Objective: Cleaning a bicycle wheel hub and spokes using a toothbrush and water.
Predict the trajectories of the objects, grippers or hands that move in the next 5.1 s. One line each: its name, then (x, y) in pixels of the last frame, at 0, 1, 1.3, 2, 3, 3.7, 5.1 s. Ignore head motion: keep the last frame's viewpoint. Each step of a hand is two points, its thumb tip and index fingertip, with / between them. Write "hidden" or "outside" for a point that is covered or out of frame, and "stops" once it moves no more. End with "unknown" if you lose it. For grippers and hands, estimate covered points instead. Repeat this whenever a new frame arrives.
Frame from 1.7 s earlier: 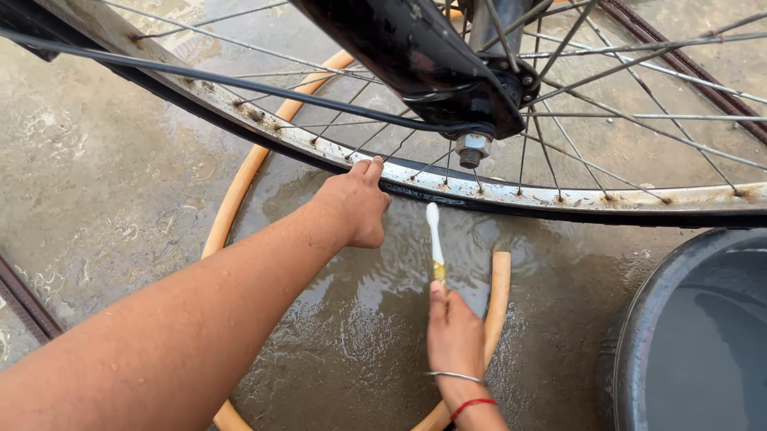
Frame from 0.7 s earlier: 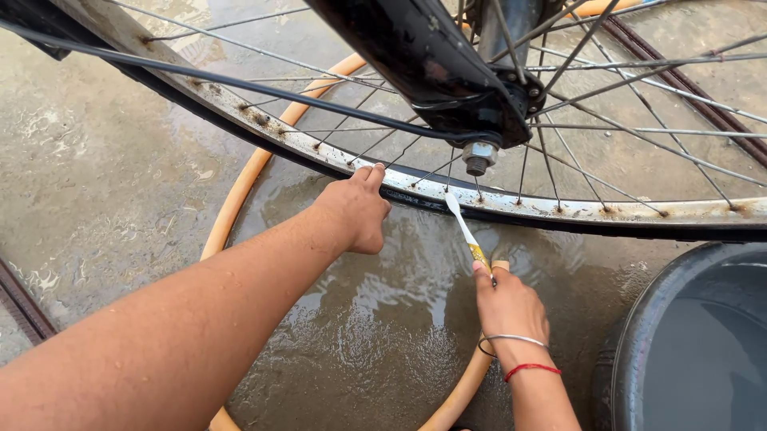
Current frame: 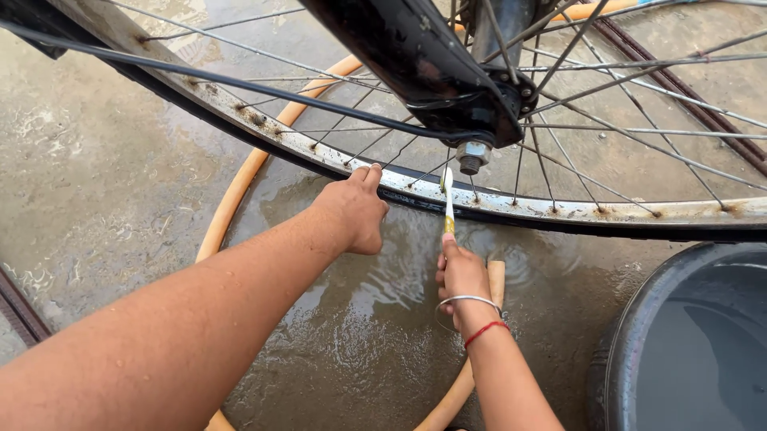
white and yellow toothbrush: (449, 225) (454, 253) (449, 242) (442, 257) (479, 242) (454, 251) (467, 272)
right hand: (449, 235)/(442, 266) (455, 266)/(442, 300) (448, 254)/(436, 285) (445, 271)/(434, 303) (473, 257)/(462, 290) (452, 264)/(444, 299) (476, 294)/(460, 322)

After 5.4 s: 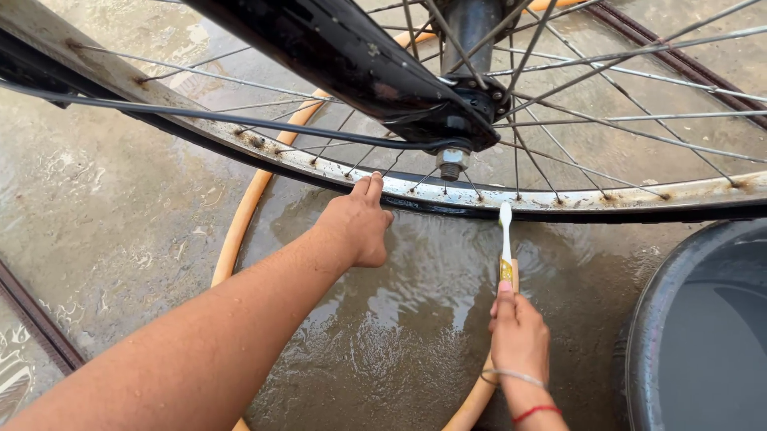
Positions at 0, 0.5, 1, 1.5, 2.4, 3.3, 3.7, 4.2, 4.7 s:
white and yellow toothbrush: (506, 266) (503, 289) (517, 264) (518, 243) (495, 257) (492, 249) (507, 248) (484, 248) (489, 245)
orange water hose: (489, 369) (489, 369) (480, 332) (475, 314) (459, 312) (433, 305) (441, 313) stops
left hand: (373, 243)/(385, 219) (386, 244)/(391, 214) (498, 256)/(475, 228) (478, 236)/(478, 251) (492, 212)/(492, 259) (457, 201)/(457, 246) (470, 206)/(470, 251) stops
right hand: (504, 283)/(494, 316) (503, 308)/(493, 345) (514, 281)/(494, 299) (520, 261)/(500, 291) (503, 272)/(493, 305) (500, 265)/(483, 297) (498, 267)/(482, 293) (494, 261)/(476, 293) (493, 260)/(474, 283)

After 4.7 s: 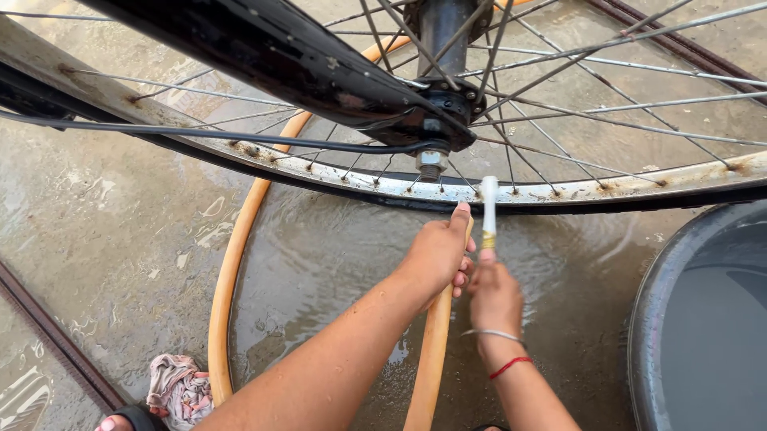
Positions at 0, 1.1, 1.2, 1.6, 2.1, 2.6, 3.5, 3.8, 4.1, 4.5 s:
white and yellow toothbrush: (489, 238) (476, 233) (472, 235) (477, 246) (460, 245) (464, 259) (459, 262) (457, 263) (454, 242) (448, 208)
orange water hose: (440, 309) (435, 306) (429, 303) (421, 299) (425, 296) (418, 300) (421, 305) (419, 304) (422, 309) (421, 312)
left hand: (464, 204)/(469, 248) (451, 193)/(462, 239) (444, 189)/(457, 236) (434, 188)/(448, 232) (436, 186)/(450, 232) (432, 189)/(445, 234) (432, 196)/(445, 242) (431, 198)/(444, 241) (436, 201)/(448, 245) (434, 204)/(447, 246)
right hand: (493, 252)/(476, 277) (481, 252)/(460, 283) (480, 254)/(459, 288) (481, 258)/(463, 297) (463, 264)/(438, 294) (465, 270)/(445, 309) (444, 268)/(434, 274) (455, 278)/(438, 295) (449, 273)/(440, 282) (445, 270)/(436, 273)

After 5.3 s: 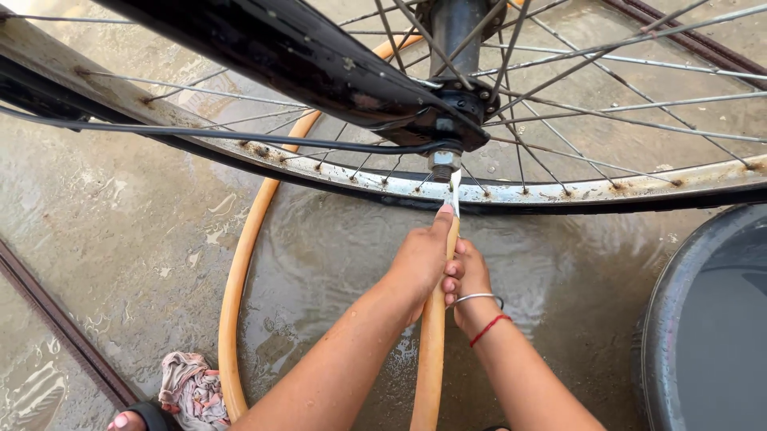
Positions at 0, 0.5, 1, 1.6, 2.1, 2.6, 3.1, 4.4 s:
white and yellow toothbrush: (457, 215) (460, 244) (477, 246) (467, 219) (471, 246) (472, 225) (474, 220) (471, 217)
orange water hose: (433, 314) (449, 304) (461, 316) stops
left hand: (446, 206)/(458, 251) (435, 238)/(432, 239) (427, 225)/(427, 191) (412, 221)/(415, 201) (409, 209)/(411, 194) (410, 214)/(417, 194) stops
right hand: (460, 242)/(452, 251) (462, 260)/(462, 280) (479, 263)/(476, 284) (472, 230)/(468, 257) (475, 260)/(478, 282) (478, 237)/(476, 264) (478, 232)/(474, 262) (479, 229)/(486, 247)

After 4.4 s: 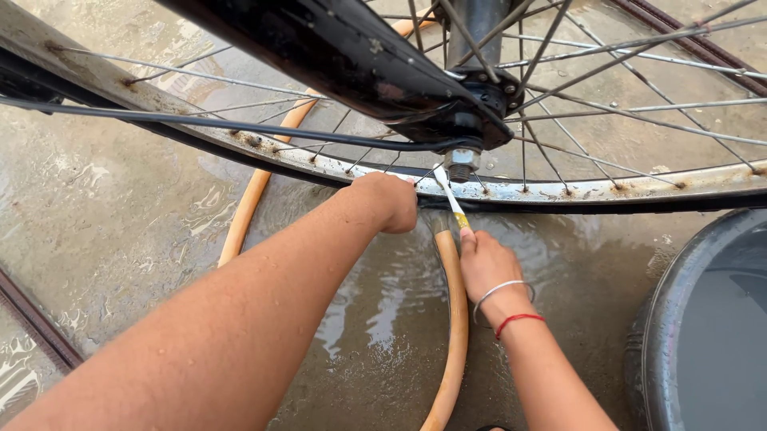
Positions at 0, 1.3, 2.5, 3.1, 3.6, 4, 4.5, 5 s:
white and yellow toothbrush: (460, 218) (459, 223) (468, 236) (460, 229) (458, 207) (469, 225) (465, 226) (467, 221)
left hand: (399, 208)/(407, 188) (398, 211)/(403, 187) (400, 204)/(405, 178) (393, 209)/(402, 181) (415, 240)/(415, 218) (396, 224)/(401, 190) (391, 228)/(394, 207) (390, 227)/(395, 214)
right hand: (467, 230)/(474, 248) (464, 234)/(471, 252) (472, 250)/(481, 270) (465, 242)/(472, 262) (464, 218)/(472, 235) (474, 236)/(482, 258) (470, 240)/(477, 259) (473, 232)/(481, 252)

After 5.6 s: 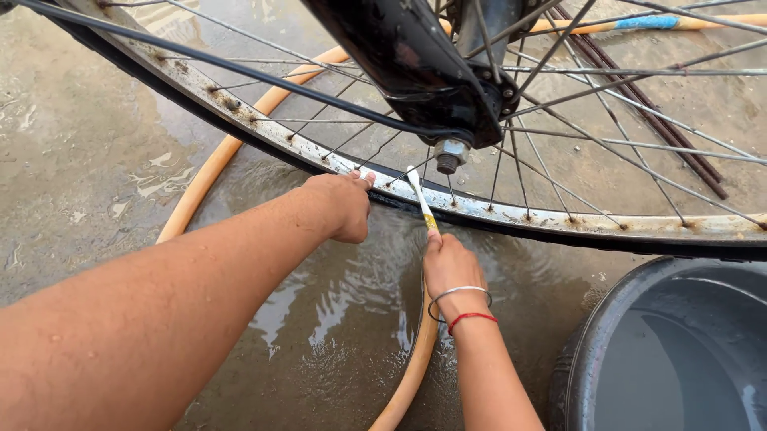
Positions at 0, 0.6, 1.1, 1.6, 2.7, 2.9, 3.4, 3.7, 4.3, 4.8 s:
white and yellow toothbrush: (430, 220) (434, 233) (434, 240) (436, 243) (438, 261) (433, 232) (433, 228) (438, 256) (435, 238) (448, 269)
right hand: (434, 231)/(438, 253) (438, 245)/(443, 266) (438, 253)/(441, 272) (440, 254)/(442, 276) (442, 275)/(445, 295) (438, 245)/(442, 264) (437, 238)/(441, 257) (441, 270)/(444, 291) (439, 248)/(444, 268) (451, 286)/(439, 313)

